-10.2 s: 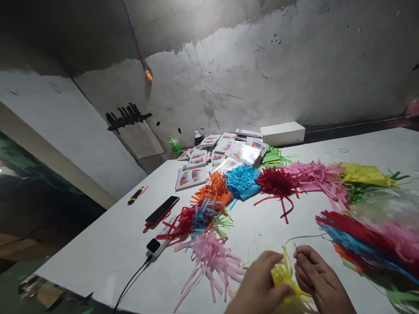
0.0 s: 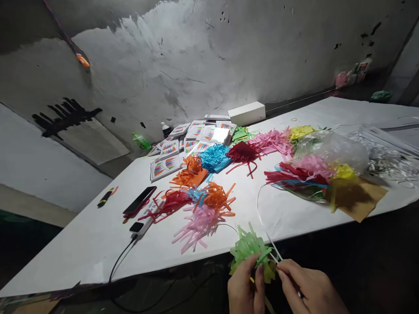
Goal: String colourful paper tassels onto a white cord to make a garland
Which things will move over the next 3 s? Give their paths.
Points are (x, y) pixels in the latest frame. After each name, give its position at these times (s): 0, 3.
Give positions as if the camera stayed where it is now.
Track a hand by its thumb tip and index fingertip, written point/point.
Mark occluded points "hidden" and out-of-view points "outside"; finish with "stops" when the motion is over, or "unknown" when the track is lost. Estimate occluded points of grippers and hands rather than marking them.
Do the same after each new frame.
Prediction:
yellow paper tassel: (267, 271) (271, 289)
light green paper tassel: (249, 249) (250, 259)
left hand: (259, 266)/(263, 257) (268, 280)/(264, 280)

